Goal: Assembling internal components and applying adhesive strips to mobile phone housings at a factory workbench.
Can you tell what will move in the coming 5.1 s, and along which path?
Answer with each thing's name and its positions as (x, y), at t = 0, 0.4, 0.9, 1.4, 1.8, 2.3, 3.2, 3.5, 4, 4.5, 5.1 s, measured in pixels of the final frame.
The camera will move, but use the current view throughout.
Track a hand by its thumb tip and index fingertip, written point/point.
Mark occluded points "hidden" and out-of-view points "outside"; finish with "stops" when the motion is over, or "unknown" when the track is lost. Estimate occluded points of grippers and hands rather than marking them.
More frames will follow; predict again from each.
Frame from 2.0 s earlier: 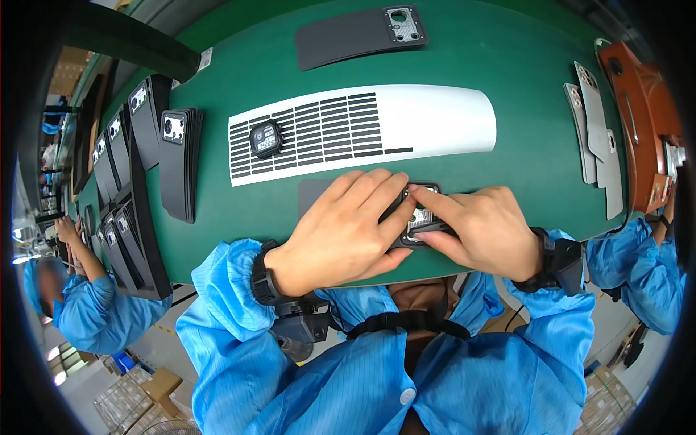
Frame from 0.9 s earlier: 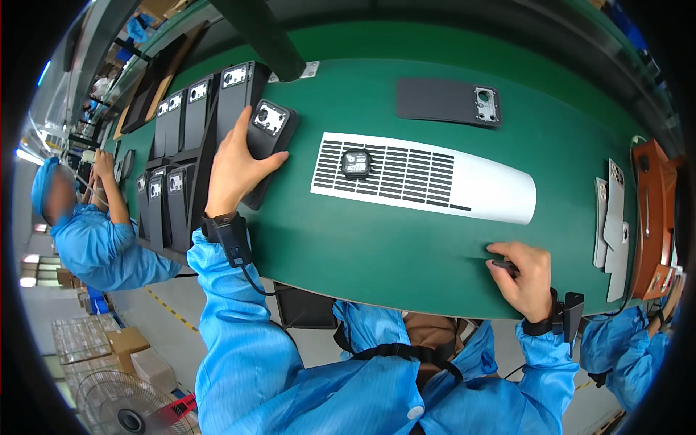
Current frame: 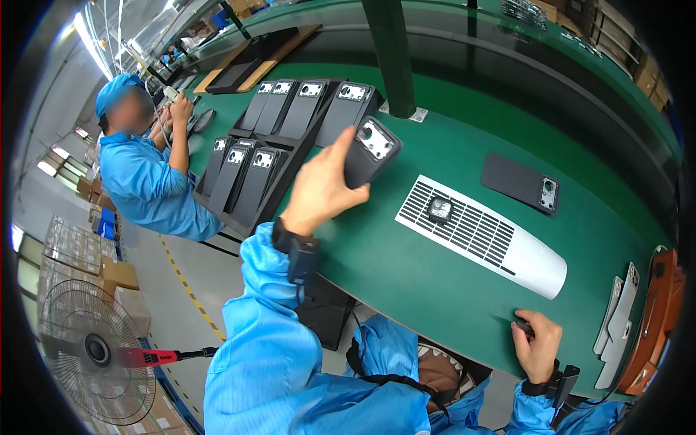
stack of dark phone housings: (362, 163) (288, 174) (296, 158) (274, 150) (287, 171) stops
dark phone housing with silver back: (623, 301) (623, 301) (623, 301) (623, 301) (623, 301) (623, 301) (623, 301) (623, 301) (624, 307) (637, 302) (533, 318)
black tweezers: (524, 326) (521, 332) (520, 331) (519, 330) (520, 331) (517, 333) (584, 334) (634, 289) (633, 288) (644, 295) (550, 342)
black tray of phone housings: (264, 144) (264, 144) (264, 144) (253, 128) (260, 127) stops
left hand: (362, 186)/(348, 127) (294, 197)/(275, 140) (301, 164)/(284, 135) (279, 152)/(264, 130) (294, 185)/(278, 145) (430, 205)/(451, 145) (502, 205)/(528, 170) (475, 313)/(500, 299) (471, 316)/(489, 303) (471, 315)/(489, 302) (495, 372)/(537, 280)
right hand: (514, 328)/(520, 317) (512, 333)/(517, 320) (512, 333)/(518, 321) (511, 333)/(516, 321) (512, 332)/(517, 322) (507, 332)/(515, 321) (577, 322)/(585, 316) (626, 281)/(643, 283) (624, 286)/(641, 285) (635, 291)/(648, 286) (497, 364)/(547, 276)

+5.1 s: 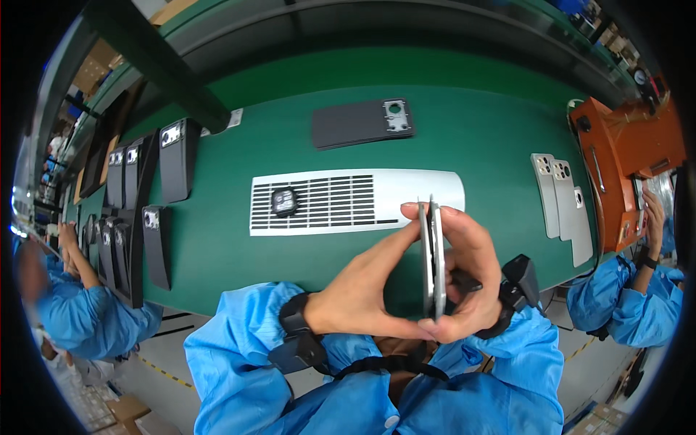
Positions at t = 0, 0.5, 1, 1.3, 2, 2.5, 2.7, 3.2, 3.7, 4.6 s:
dark phone housing with silver back: (433, 261) (370, 267) (385, 265) (373, 258) (378, 262) (377, 254) (385, 264) (378, 257) (378, 264) (363, 266)
black tweezers: (465, 282) (459, 261) (445, 262) (441, 258) (444, 260) (453, 257) (457, 260) (447, 253) (457, 257) (428, 185)
left hand: (426, 333)/(421, 214) (350, 297)/(361, 233) (371, 291)/(379, 240) (167, 184)/(129, 162) (360, 261)/(348, 247) (415, 274)/(408, 243) (384, 243)/(377, 213) (229, 225)/(239, 200) (401, 266)/(386, 253) (376, 263)/(381, 228)
right hand: (414, 332)/(419, 212) (433, 295)/(437, 217) (431, 287)/(430, 234) (429, 285)/(430, 241) (430, 284)/(432, 242) (439, 271)/(440, 241) (443, 268)/(441, 244) (444, 265)/(440, 246) (449, 252)/(442, 246) (417, 201)/(408, 189)

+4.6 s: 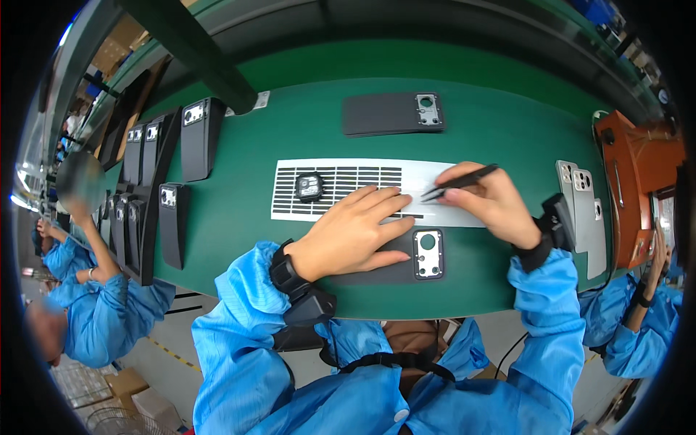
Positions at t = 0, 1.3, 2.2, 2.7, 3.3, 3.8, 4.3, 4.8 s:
black tweezers: (461, 182) (455, 182) (473, 206) stops
black adhesive strip: (412, 215) (418, 213) (434, 234) stops
left hand: (401, 255)/(409, 221) (400, 272)/(415, 225) (404, 290)/(422, 252) (409, 291)/(424, 249) (410, 290)/(427, 247) (410, 289)/(430, 244) unknown
right hand: (449, 196)/(440, 183) (444, 191)/(439, 185) (457, 219)/(454, 212) stops

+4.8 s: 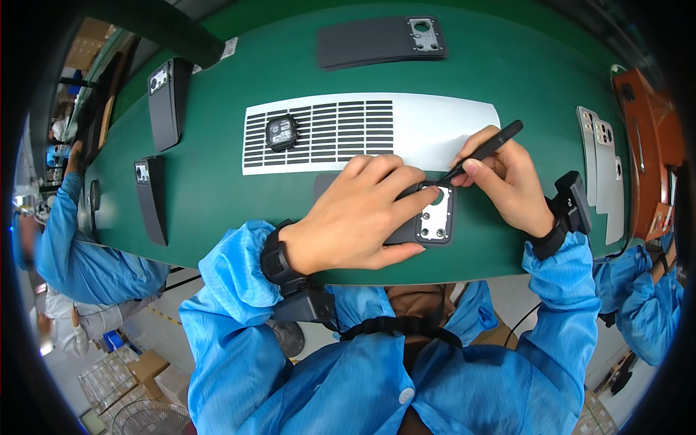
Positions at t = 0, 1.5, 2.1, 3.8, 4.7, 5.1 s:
dark phone housing with silver back: (390, 213) (392, 212) (390, 212) (405, 201) (356, 224) (356, 224)
black tweezers: (482, 151) (454, 230) (458, 236) (499, 193) (512, 187) (445, 209)
left hand: (409, 247)/(433, 194) (412, 249)/(427, 203) (413, 247)/(432, 201) (435, 230)/(447, 188) (421, 221)/(419, 168) (239, 288)/(235, 286)
right hand: (465, 166)/(460, 156) (442, 243)/(442, 192) (446, 244)/(449, 190) (486, 196)/(483, 172) (487, 182)/(487, 160) (515, 145)/(514, 131)

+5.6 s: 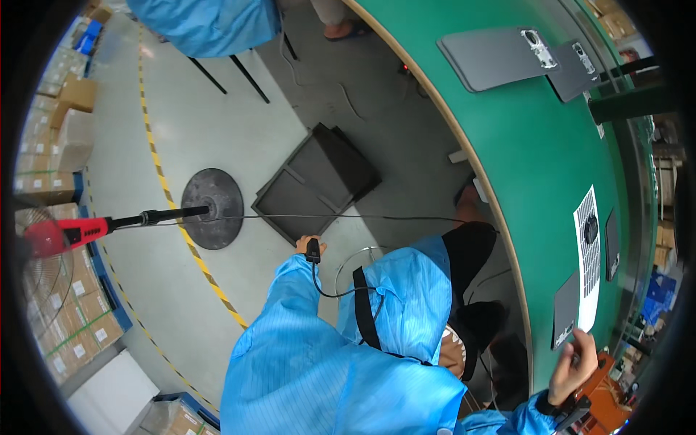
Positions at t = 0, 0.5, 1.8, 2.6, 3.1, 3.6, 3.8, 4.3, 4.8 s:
stack of dark phone housings: (498, 58) (498, 58) (498, 58) (498, 58) (498, 58) (498, 58) (499, 47) (492, 41) outside
black tweezers: (541, 307) (512, 257) hidden (461, 234) (524, 336) (535, 353) (532, 354) (535, 360) (528, 363)
black divided tray: (308, 187) (314, 184) (292, 304) hidden outside outside stops
left hand: (325, 244)/(317, 238) (341, 248)/(335, 236) (268, 331)/(257, 324) unknown
right hand: (558, 347)/(575, 331) (522, 239)/(527, 185) (471, 250)/(472, 242) (472, 241)/(476, 225) (525, 337)/(536, 319) (528, 350)/(540, 334) (525, 352)/(537, 335) (529, 357)/(542, 342) (528, 351)/(538, 342)

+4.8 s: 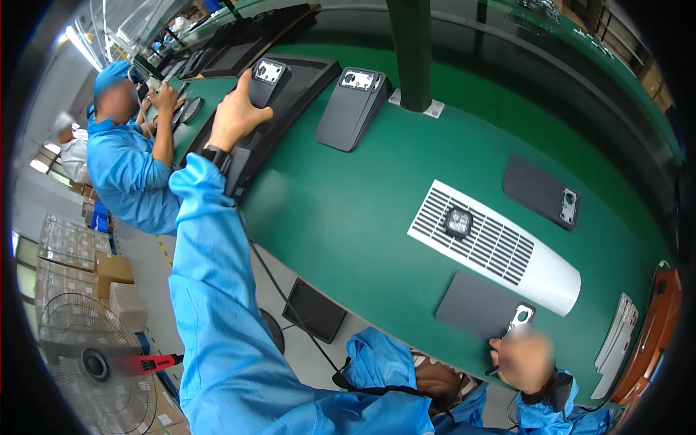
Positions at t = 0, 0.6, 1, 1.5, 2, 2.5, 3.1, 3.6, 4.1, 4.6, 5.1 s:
stack of dark phone housings: (261, 89) (272, 128) (246, 106) (248, 99) (245, 99) stops
stack of dark phone housings: (352, 108) (352, 108) (352, 108) (352, 108) (352, 108) (357, 106) (361, 103) (257, 92) (267, 102) (262, 104) (262, 108)
black tweezers: (495, 369) (505, 362) (506, 363) (526, 365) (525, 363) (518, 361) (517, 358) (524, 361) (528, 355) stops
black divided tray: (266, 120) (262, 151) stops
left hand: (267, 111)/(246, 70) (276, 146)/(260, 109) (254, 124)/(231, 92) (255, 110)/(233, 89) (304, 85)/(279, 53) (376, 122)/(341, 75) (366, 122)/(339, 75) (264, 109)/(242, 76) (274, 115)/(254, 85) (270, 122)/(242, 96) (262, 130)/(247, 97)
right hand: (492, 356)/(494, 344) (497, 352)/(501, 339) (496, 354)/(500, 340) (515, 346)/(519, 343) (513, 347)/(519, 342) (509, 346)/(514, 339) (508, 346)/(512, 338) (513, 345)/(519, 338) (517, 339)/(522, 333) stops

